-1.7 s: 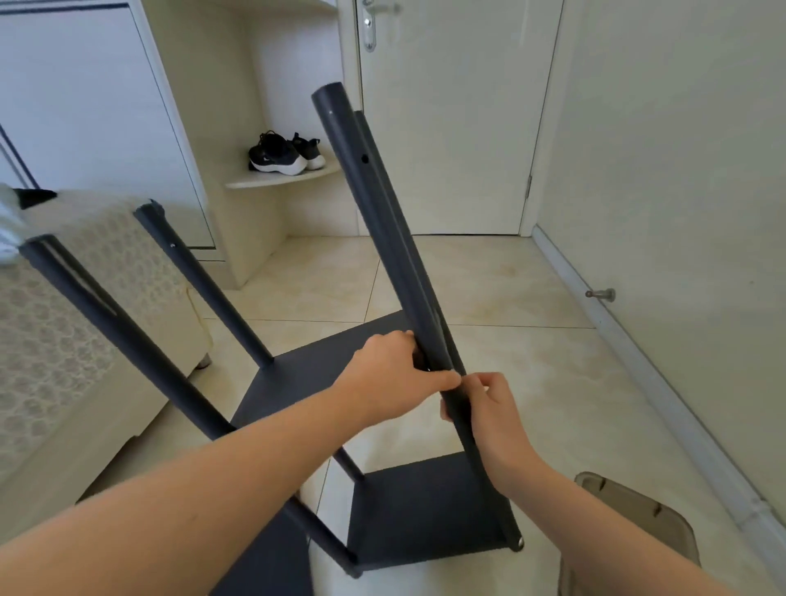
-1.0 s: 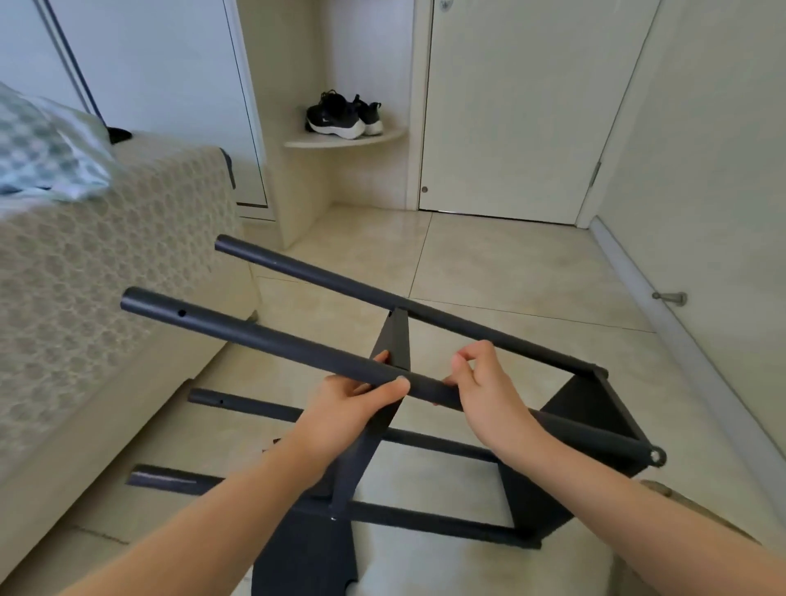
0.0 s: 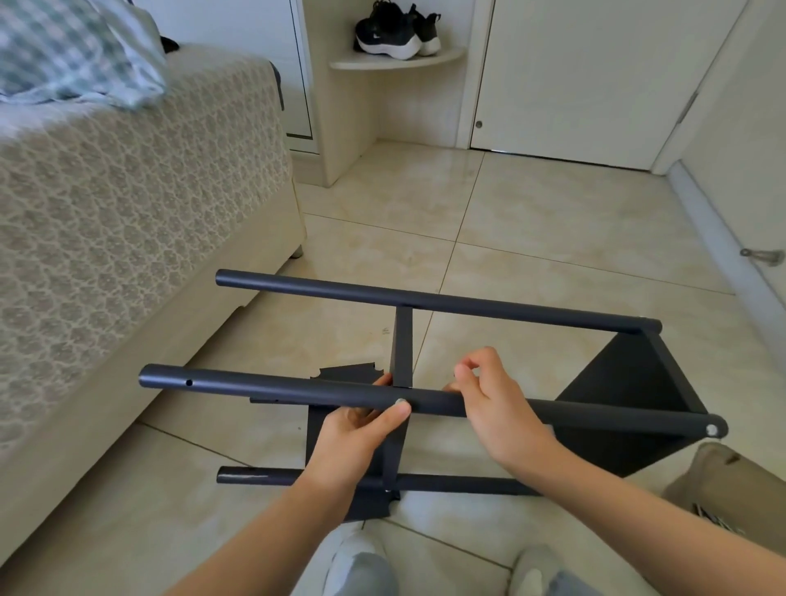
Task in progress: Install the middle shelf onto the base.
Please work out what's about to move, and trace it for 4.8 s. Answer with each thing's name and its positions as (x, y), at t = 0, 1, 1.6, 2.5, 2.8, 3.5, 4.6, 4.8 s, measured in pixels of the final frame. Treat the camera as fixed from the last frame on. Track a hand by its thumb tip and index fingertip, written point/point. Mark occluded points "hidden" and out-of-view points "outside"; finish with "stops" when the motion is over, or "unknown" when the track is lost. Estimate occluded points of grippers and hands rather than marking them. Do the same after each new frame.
black shelf rack frame: (399, 412) (410, 400) (408, 389) (403, 419) (398, 444) (401, 458) stops
small metal nut: hidden hidden hidden (413, 442) (405, 477) hidden hidden hidden
left hand: (415, 404)/(398, 373) (415, 409)/(430, 322) (412, 415)/(433, 335) (410, 487)/(418, 382) (407, 515)/(415, 403) (407, 540)/(413, 422) stops
right hand: (459, 361)/(457, 366) (447, 374)/(445, 380) (419, 352)/(423, 358) (414, 438)/(410, 441) (408, 468)/(398, 473) (397, 487)/(385, 497) (395, 498)/(396, 508) (389, 493)/(393, 508)

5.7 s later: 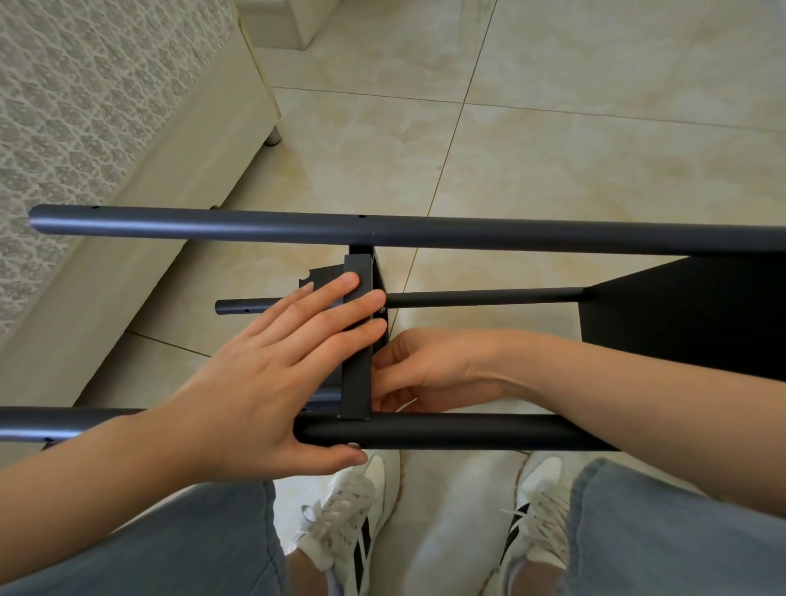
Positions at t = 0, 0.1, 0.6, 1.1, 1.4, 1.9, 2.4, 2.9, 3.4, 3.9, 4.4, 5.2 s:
right hand: (357, 393)/(343, 395) (364, 394)/(351, 399) (366, 394)/(348, 399) (360, 390)/(363, 404) (360, 395)/(355, 400) (359, 393)/(354, 398) (367, 395)/(366, 403) (365, 393)/(363, 401) (355, 391)/(353, 396) (362, 390)/(357, 394) (361, 392)/(355, 399) (361, 386)/(347, 395)

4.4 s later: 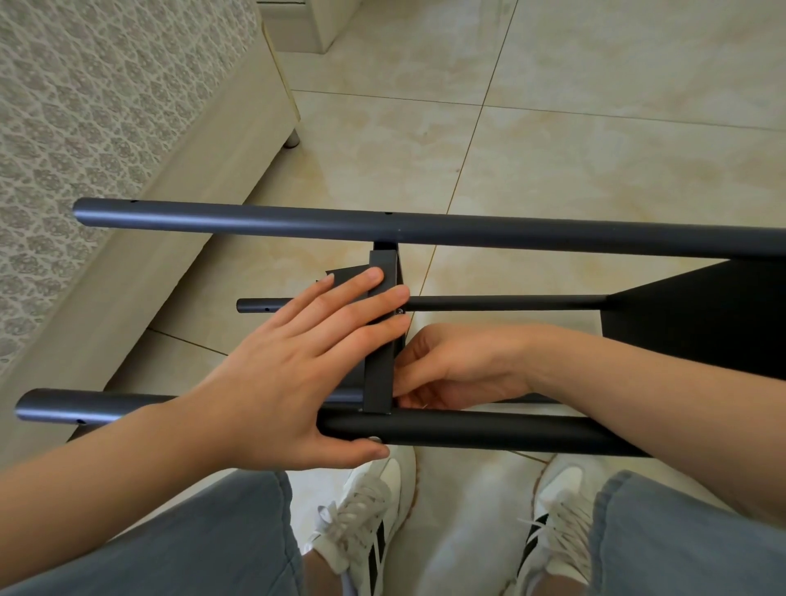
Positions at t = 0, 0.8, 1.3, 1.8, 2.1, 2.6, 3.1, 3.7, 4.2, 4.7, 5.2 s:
black shelf rack frame: (383, 354) (383, 353) (387, 318) (391, 310) (389, 321) (383, 328) (385, 320) (372, 202) (500, 86) outside outside
left hand: (395, 442)/(408, 314) (394, 437)/(411, 315) (393, 368)/(410, 263) (392, 331)/(399, 251) (376, 342)/(385, 293) (312, 352)/(324, 353) (301, 298)/(308, 297) (296, 61)/(296, 85) outside outside (742, 53)/outside
right hand: (382, 396)/(377, 403) (382, 389)/(368, 398) (402, 335)/(399, 353) (415, 323)/(406, 313) (450, 325)/(437, 311) (466, 327)/(451, 317) (500, 310)/(470, 299) (516, 217)/(493, 189) (630, 205)/(616, 173) outside outside

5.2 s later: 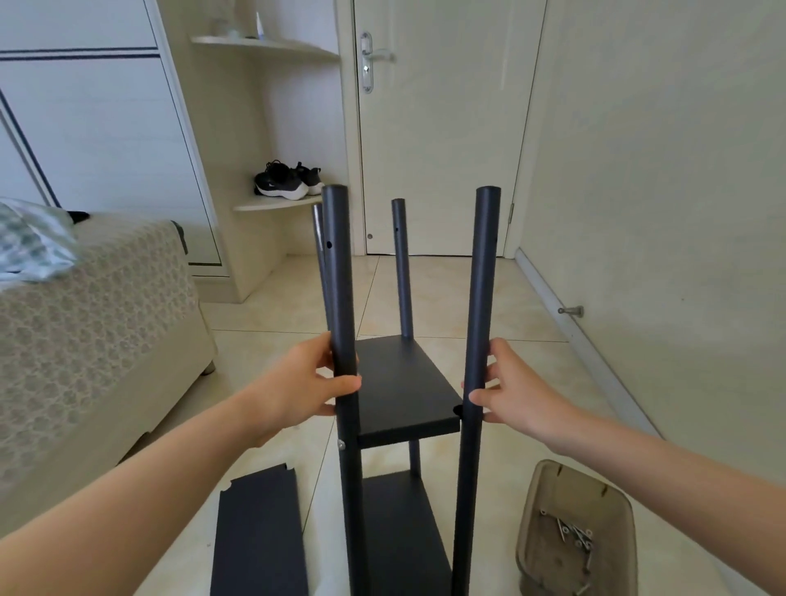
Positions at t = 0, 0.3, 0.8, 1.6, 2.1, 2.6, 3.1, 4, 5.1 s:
black shelf rack frame: (399, 391) (389, 389) (379, 389) (381, 383) (385, 380) (391, 381) stops
translucent plastic hardware box: (577, 535) (577, 535) (577, 535) (577, 535) (577, 535) (577, 535) (577, 535) (531, 555) (516, 563)
left hand: (360, 379)/(359, 354) (339, 382)/(343, 359) (324, 400)/(321, 376) (398, 458)/(404, 407) (423, 474)/(405, 419) (447, 442)/(425, 407) stops
right hand: (469, 392)/(470, 357) (450, 396)/(452, 360) (434, 397)/(426, 373) (434, 390)/(433, 379) (435, 390)/(434, 382) (462, 390)/(454, 379) (533, 512)/(536, 528) (468, 570)/(489, 571) (497, 542)/(490, 531)

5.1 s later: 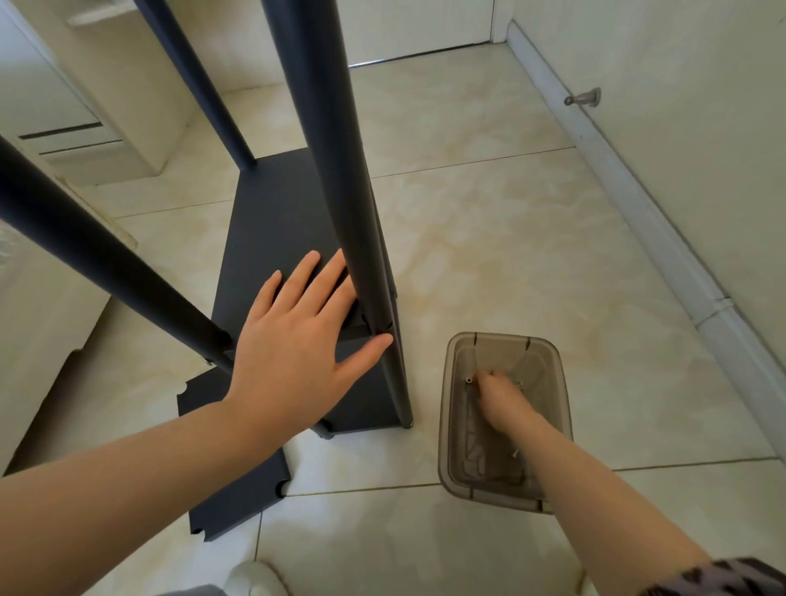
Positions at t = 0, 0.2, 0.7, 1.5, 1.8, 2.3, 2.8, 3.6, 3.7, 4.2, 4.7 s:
black shelf rack frame: (295, 246) (296, 245) (295, 244) (272, 257) (256, 259) (273, 257) (270, 256) (284, 249) stops
long silver bolt: hidden hidden hidden (436, 330) (407, 344) (407, 347) (395, 343) (402, 335) (402, 335) (403, 335) (394, 335)
left hand: (386, 329)/(360, 270) (384, 328)/(361, 270) (387, 329)/(365, 273) (355, 349)/(360, 287) (355, 343)/(360, 341) (353, 354)/(357, 366) (352, 324)/(340, 331) (360, 318)/(354, 321) (359, 317)/(356, 318) stops
right hand: (486, 394)/(479, 383) (488, 399)/(479, 385) (493, 401)/(487, 408) (456, 349)/(464, 334) (417, 370)/(430, 355) (413, 368)/(425, 362) (398, 363)/(407, 356) (403, 352)/(408, 347) (404, 352)/(411, 346) (406, 351)/(411, 346) (396, 343)/(397, 341)

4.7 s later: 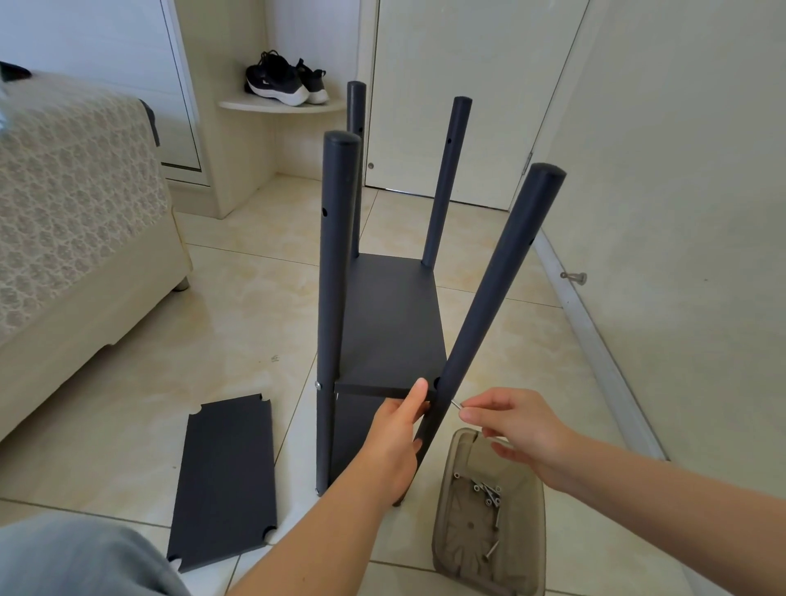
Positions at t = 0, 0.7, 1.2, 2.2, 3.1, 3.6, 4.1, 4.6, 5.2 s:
black shelf rack frame: (391, 326) (389, 325) (389, 324) (378, 330) (373, 326) (369, 327) (372, 332) (388, 331) (393, 334)
left hand: (425, 385)/(425, 392) (425, 385)/(423, 393) (424, 385)/(423, 391) (413, 398)/(411, 435) (431, 399)/(413, 353) (422, 406)/(398, 371) (421, 406)/(397, 377) stops
right hand: (457, 411)/(458, 410) (446, 405)/(451, 405) (447, 404)/(454, 382) (433, 411)/(417, 365) (419, 373)/(411, 374) (432, 377)/(430, 381) (487, 468)/(485, 475) (467, 481)/(470, 484) (472, 484)/(459, 468)

